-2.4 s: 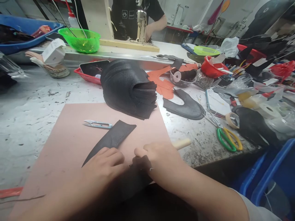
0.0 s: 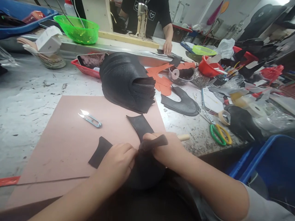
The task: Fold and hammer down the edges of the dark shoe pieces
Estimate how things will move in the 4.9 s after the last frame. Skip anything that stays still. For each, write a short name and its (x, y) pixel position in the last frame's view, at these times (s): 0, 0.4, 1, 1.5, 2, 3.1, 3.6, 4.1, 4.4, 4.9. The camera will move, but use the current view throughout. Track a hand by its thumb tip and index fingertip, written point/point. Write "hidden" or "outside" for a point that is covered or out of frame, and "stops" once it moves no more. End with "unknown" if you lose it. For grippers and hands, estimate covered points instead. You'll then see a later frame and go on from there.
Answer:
wooden-handled hammer: (160, 141) (164, 140) (159, 142) (162, 139) (165, 137) (156, 146) (149, 148) (141, 149) (133, 151) (123, 154)
dark U-shaped shoe piece: (143, 169) (145, 168) (141, 169) (143, 166) (149, 151) (141, 153) (141, 153) (139, 151) (136, 152) (132, 153)
thin black cord: (51, 180) (49, 179) (35, 180) (26, 178) (59, 170) (41, 176) (22, 180) (9, 185) outside outside
left hand: (132, 153)/(136, 158) (131, 154)/(134, 161) (120, 163)/(132, 162) (126, 160)/(133, 161) (135, 151)/(139, 157) (120, 162)/(130, 163) (117, 163)/(124, 166) (106, 164)/(118, 168) (102, 165)/(114, 168) (96, 168)/(103, 175)
right hand: (154, 140)/(151, 143) (151, 141)/(149, 146) (148, 146)/(146, 150) (152, 140)/(150, 145) (157, 138)/(154, 141) (149, 149)/(146, 152) (142, 149)/(140, 153) (136, 151)/(134, 157) (130, 152)/(128, 157) (124, 155)/(121, 161)

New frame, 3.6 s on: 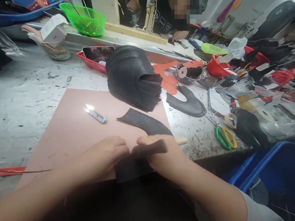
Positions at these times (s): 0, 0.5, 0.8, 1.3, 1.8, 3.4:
wooden-handled hammer: (157, 147) (149, 148) (140, 149) (130, 152) (125, 151) (188, 148)
dark U-shaped shoe piece: (145, 150) (143, 149) (141, 150) (137, 150) (134, 151) hidden
thin black cord: (28, 172) (15, 176) (6, 181) outside outside hidden
left hand: (122, 160)/(128, 163) (110, 160)/(122, 164) (106, 160)/(118, 165) (100, 164)/(107, 170) (95, 164)/(100, 170) unknown
right hand: (148, 147)/(145, 151) (141, 149)/(139, 154) (135, 149)/(133, 154) (128, 152)/(126, 158) (126, 151)/(124, 157) (113, 125)/(109, 119)

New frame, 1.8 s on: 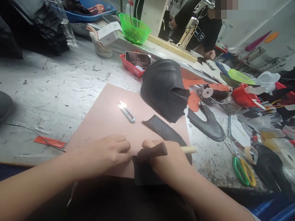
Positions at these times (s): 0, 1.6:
wooden-handled hammer: (161, 151) (223, 168)
right hand: (152, 151)/(150, 157) (144, 124)/(141, 117)

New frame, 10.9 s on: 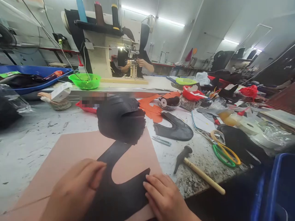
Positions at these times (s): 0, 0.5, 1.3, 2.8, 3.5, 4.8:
wooden-handled hammer: (196, 168) (196, 168) (196, 168) (170, 158) (167, 157) (161, 164)
dark U-shaped shoe piece: (111, 192) (107, 177) (108, 180) (107, 177) (109, 177) (104, 184)
thin black cord: (28, 203) (45, 203) (64, 204) hidden hidden (64, 210)
left hand: (113, 169)/(115, 168) (145, 166)/(144, 174) (129, 177)/(137, 180) (140, 180)/(149, 175) (138, 175)/(144, 177) (129, 180)/(133, 189)
right hand: (149, 193)/(141, 187) (156, 187)/(147, 179) (152, 186)/(144, 171) (158, 158)/(158, 162) (159, 160)/(159, 162) (148, 166)/(148, 169)

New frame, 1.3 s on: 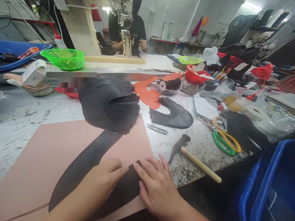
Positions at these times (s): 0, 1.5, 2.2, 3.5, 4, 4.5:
wooden-handled hammer: (192, 157) (162, 151) (159, 148) (152, 157) (149, 155) (144, 159)
dark U-shaped shoe piece: (90, 178) (90, 173) (91, 174) (85, 182) (86, 183) (89, 189)
thin black cord: (28, 212) hidden hidden (28, 219) outside outside
left hand: (116, 172)/(126, 173) (128, 174)/(139, 167) (126, 169)/(134, 170) (115, 175)/(121, 183) (111, 179)/(117, 187) (105, 184)/(113, 190)
right hand: (141, 180)/(132, 165) (149, 150)/(149, 155) (150, 152)/(150, 154) (138, 159)/(138, 163) (136, 163)/(135, 168) (128, 167)/(128, 172)

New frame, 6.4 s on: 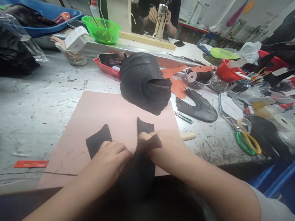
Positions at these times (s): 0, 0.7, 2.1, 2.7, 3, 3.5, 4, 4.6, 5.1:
wooden-handled hammer: (160, 141) (149, 149) (160, 143) (173, 136) (169, 141) (168, 140) (166, 144) (155, 150) (149, 154)
dark U-shaped shoe piece: (135, 175) (128, 177) (140, 158) (150, 148) (150, 147) (150, 149) (149, 150) (147, 149) (145, 149)
thin black cord: (41, 173) (7, 181) (37, 167) (63, 166) (67, 163) (57, 163) (48, 165) (35, 168) (25, 171)
left hand: (127, 155)/(131, 161) (109, 160)/(122, 166) (122, 156)/(129, 162) (136, 153)/(140, 158) (134, 155)/(140, 159) (133, 157)/(135, 163) (129, 162)/(132, 165) (117, 165)/(126, 168) (108, 167)/(119, 171)
right hand: (146, 145)/(145, 148) (138, 152)/(135, 157) (147, 146)/(145, 151) (163, 137)/(159, 139) (158, 140)/(156, 142) (155, 143)/(153, 145) (151, 148)/(149, 151) (143, 153)/(138, 156) (134, 156)/(132, 160)

